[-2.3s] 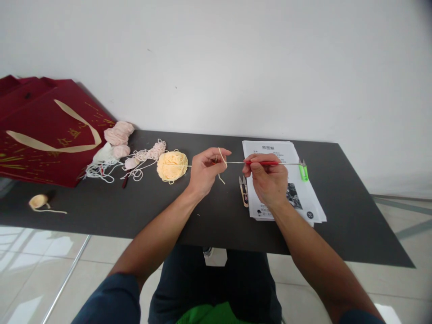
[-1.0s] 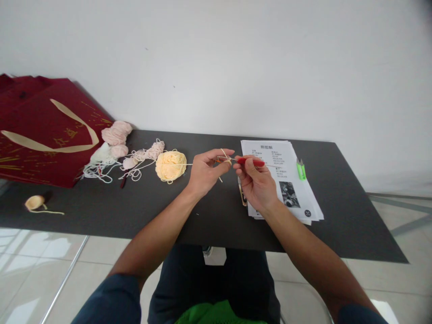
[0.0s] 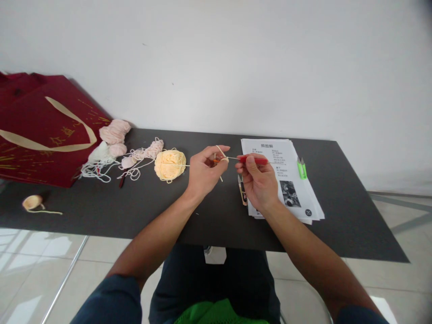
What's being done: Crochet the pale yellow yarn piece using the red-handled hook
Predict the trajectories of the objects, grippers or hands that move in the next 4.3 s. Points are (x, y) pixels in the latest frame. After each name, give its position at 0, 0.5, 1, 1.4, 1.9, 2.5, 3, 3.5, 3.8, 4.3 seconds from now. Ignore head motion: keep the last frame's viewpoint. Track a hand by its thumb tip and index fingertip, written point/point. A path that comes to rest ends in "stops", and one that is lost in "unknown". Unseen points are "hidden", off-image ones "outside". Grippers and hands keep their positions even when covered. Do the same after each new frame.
red-handled crochet hook: (253, 159) (260, 164) (252, 183) (247, 183) (258, 165) (262, 165) (268, 161) (258, 157) stops
small pale yellow crochet piece: (225, 159) (222, 159) (222, 157) (224, 155) (226, 158) (227, 163) (227, 169) (228, 161) stops
left hand: (229, 161)/(230, 149) (226, 159)/(227, 149) (223, 156)/(221, 149) (227, 154)/(223, 144) (231, 161)/(229, 144) (225, 164)/(231, 152) (230, 170)/(233, 161) (233, 162)/(232, 158) (230, 160)/(230, 157) (233, 161)/(231, 147)
right hand: (249, 156)/(247, 158) (250, 160)/(250, 160) (234, 176)/(236, 170) (231, 177)/(231, 169) (247, 163)/(246, 160) (247, 161)/(248, 162) (252, 159)/(257, 162) (252, 153)/(250, 155) (251, 154)/(248, 157) (248, 156)/(248, 157)

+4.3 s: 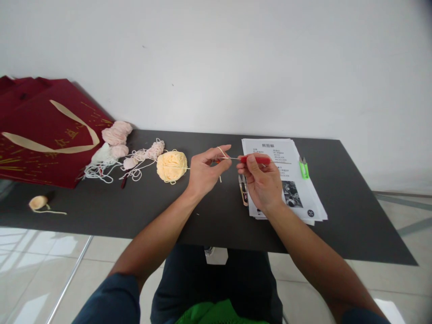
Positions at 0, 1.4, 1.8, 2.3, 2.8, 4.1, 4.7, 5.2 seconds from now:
red-handled crochet hook: (257, 159) (263, 162) (264, 164) (264, 165) (263, 164) (248, 155) (270, 161) (256, 153)
small pale yellow crochet piece: (227, 159) (224, 160) (223, 165) (222, 170) (222, 172) (230, 162) (243, 169) (230, 162)
left hand: (233, 161)/(230, 147) (230, 161)/(228, 149) (228, 165)/(230, 156) (225, 172)/(231, 165) (223, 173)/(231, 166) (231, 156)/(232, 162) (246, 160)/(244, 168) (235, 154)/(233, 161)
right hand: (248, 156)/(247, 157) (251, 161)/(252, 160) (251, 163)/(253, 162) (250, 166)/(253, 165) (252, 165)/(254, 164) (240, 166)/(242, 153) (207, 197)/(208, 190) (249, 157)/(252, 167)

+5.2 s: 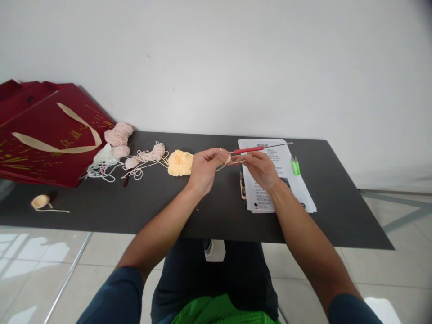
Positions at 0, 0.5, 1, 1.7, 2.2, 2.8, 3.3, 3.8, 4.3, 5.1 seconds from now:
red-handled crochet hook: (250, 149) (242, 146) (251, 155) (242, 150) (247, 155) (247, 157) (254, 157) (259, 160) (254, 174) (248, 176)
large pale yellow yarn ball: (180, 163) (218, 169) (186, 174) stops
small pale yellow crochet piece: (227, 158) (221, 154) (227, 160) (223, 157) (224, 155) (224, 158) (223, 158) (223, 158) (221, 157) (219, 155)
left hand: (232, 151)/(230, 158) (225, 148)/(223, 154) (232, 155)/(229, 160) (225, 150)/(225, 156) (229, 156)/(227, 151) (228, 157)/(230, 154) (225, 158)/(227, 148) (223, 158)/(226, 154) (221, 157)/(222, 152) (220, 156)/(218, 147)
right hand: (245, 154)/(247, 164) (239, 162)/(235, 162) (230, 178)/(228, 181) (233, 163)/(230, 149) (243, 153)/(240, 153) (239, 155)/(240, 154) (245, 154)/(247, 154) (245, 157)/(250, 157) (238, 168)/(238, 166) (233, 169)/(231, 165)

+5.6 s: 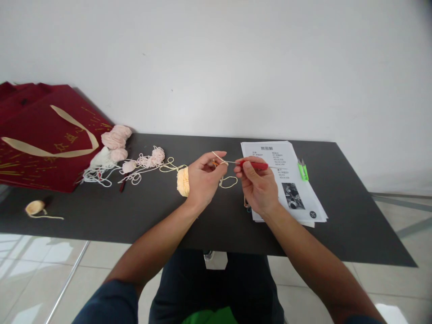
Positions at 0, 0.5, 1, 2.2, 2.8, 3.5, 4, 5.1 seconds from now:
red-handled crochet hook: (253, 164) (255, 165) (264, 164) (265, 173) (258, 185) (260, 181) (263, 170) (248, 192)
right hand: (244, 161)/(245, 160) (248, 159)/(244, 164) (256, 157)/(253, 163) (249, 170)/(250, 171) (237, 178)/(239, 174) (239, 176)/(242, 173) (248, 168)/(249, 168) (230, 182)/(229, 177)

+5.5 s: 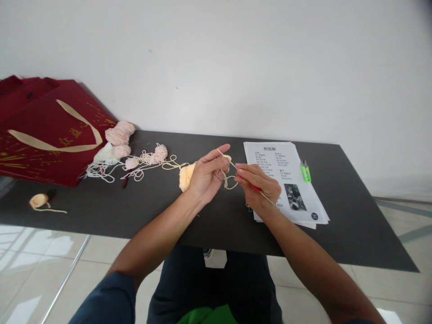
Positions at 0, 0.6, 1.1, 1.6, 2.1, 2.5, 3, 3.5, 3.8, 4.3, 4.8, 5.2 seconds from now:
red-handled crochet hook: (253, 185) (268, 170) (267, 170) (268, 171) (268, 171) (268, 165) (259, 162) (255, 165) (255, 164) (252, 189) (261, 167) (268, 165)
small pale yellow crochet piece: (227, 159) (231, 166) (227, 166) (226, 173) (226, 176) (228, 173) (227, 163) (228, 164) (228, 161) (231, 159) (232, 163) (231, 164)
left hand: (229, 159)/(228, 147) (235, 166)/(232, 153) (229, 167)/(232, 156) (229, 174)/(233, 164) (227, 178)/(233, 171) (232, 176)/(235, 167) (233, 164)/(233, 158) (233, 166)/(234, 149) (232, 162)/(230, 149) (234, 160)/(228, 146) (235, 163)/(231, 146) (235, 164)/(231, 146)
right hand: (235, 179)/(237, 172) (247, 170)/(252, 169) (247, 167)/(251, 168) (246, 170)/(253, 170) (246, 172)/(253, 172) (254, 165)/(257, 168) (253, 157)/(252, 160) (248, 159)/(246, 162) (250, 157)/(246, 159) (237, 179)/(237, 170) (249, 165)/(248, 162) (254, 164)/(255, 163)

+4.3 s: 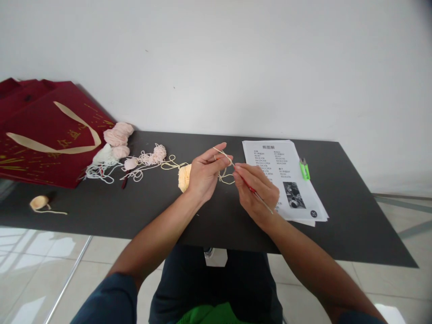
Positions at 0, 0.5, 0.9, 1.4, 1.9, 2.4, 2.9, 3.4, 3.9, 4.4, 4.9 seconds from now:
red-handled crochet hook: (250, 187) (259, 166) (266, 164) (269, 167) (267, 165) (267, 167) (267, 167) (253, 162) (251, 164) (261, 164) (265, 166)
small pale yellow crochet piece: (229, 158) (230, 162) (229, 163) (226, 166) (223, 173) (220, 178) (218, 178) (229, 163) stops
left hand: (232, 159)/(226, 145) (233, 162)/(229, 145) (234, 163)/(229, 145) (231, 165)/(229, 147) (228, 174)/(237, 160) (224, 177)/(239, 168) (224, 178)/(237, 171) (235, 165)/(234, 156) (232, 164)/(232, 149) (231, 164)/(229, 148) (230, 163)/(227, 147)
right hand: (235, 178)/(235, 169) (247, 163)/(246, 160) (252, 162)/(253, 162) (251, 164)/(255, 164) (253, 165)/(256, 166) (253, 170)/(256, 169) (254, 170)/(257, 169) (249, 159)/(246, 160) (245, 159)/(243, 161) (251, 160)/(253, 162) (251, 164)/(253, 165)

